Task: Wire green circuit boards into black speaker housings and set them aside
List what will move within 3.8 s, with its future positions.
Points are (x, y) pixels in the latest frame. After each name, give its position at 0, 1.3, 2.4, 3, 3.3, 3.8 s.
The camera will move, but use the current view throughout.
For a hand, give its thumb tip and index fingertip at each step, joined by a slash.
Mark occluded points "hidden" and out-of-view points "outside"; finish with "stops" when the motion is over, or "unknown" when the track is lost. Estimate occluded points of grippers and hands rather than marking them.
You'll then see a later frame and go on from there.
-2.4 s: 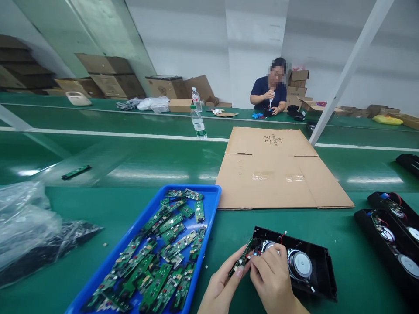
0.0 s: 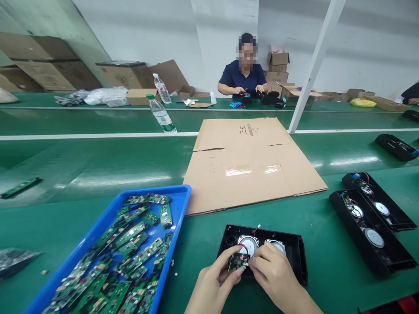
left hand: (243, 266)/(243, 250) (243, 267)/(253, 263) (240, 259)/(238, 255) (245, 263)/(243, 264) (244, 264)/(246, 266) (244, 267)/(247, 272)
right hand: (252, 260)/(248, 271) (251, 255)/(246, 259) (260, 264)/(248, 262) (258, 255)/(255, 260) (257, 256)/(253, 263) (255, 259)/(254, 265)

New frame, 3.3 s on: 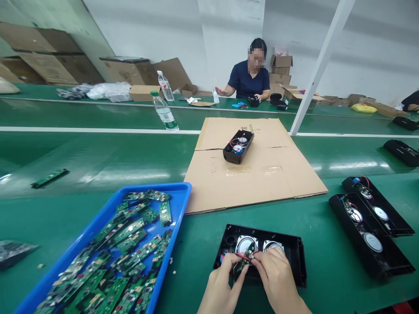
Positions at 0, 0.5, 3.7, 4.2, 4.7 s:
black speaker housing: (238, 147) (238, 147) hidden hidden (244, 257)

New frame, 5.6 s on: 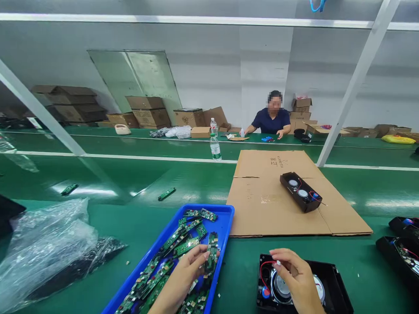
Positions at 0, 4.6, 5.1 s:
green circuit board: (211, 251) hidden (280, 281)
right hand: (273, 264)/(269, 263) (318, 271)/(308, 270) (311, 276)/(300, 275)

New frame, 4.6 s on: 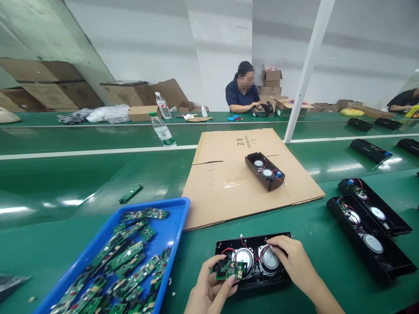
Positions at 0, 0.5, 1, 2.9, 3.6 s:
right hand: (274, 244)/(265, 245) (268, 249)/(259, 251) (254, 259)/(247, 268) (253, 253)/(250, 260) (249, 267)/(249, 278)

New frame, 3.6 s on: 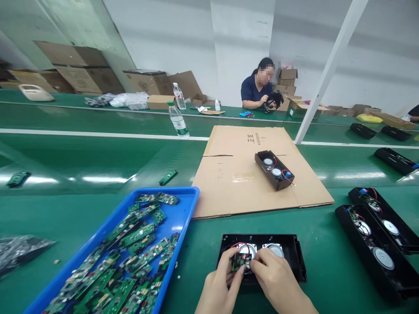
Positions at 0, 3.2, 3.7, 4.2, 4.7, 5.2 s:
black speaker housing: (274, 169) (269, 247) (269, 264) stops
green circuit board: (168, 177) (168, 177) (179, 175) (177, 181) (86, 306) hidden
left hand: (242, 265)/(243, 253) (243, 245)/(257, 246) (192, 174)/(189, 173) (198, 185)/(197, 189) (166, 271)/(176, 263) (197, 284)/(197, 263)

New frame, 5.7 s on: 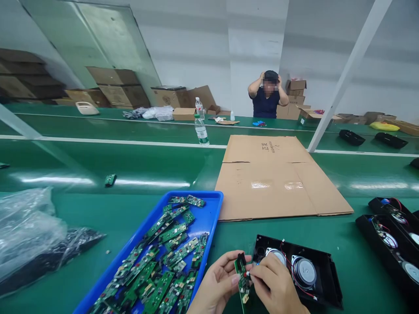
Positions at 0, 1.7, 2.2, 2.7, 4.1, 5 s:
green circuit board: (243, 279) hidden hidden (282, 267) stops
right hand: (255, 273)/(248, 274) (293, 282)/(289, 278) (294, 281)/(288, 283) (285, 280)/(280, 287) (283, 278)/(285, 285) (287, 271)/(284, 280)

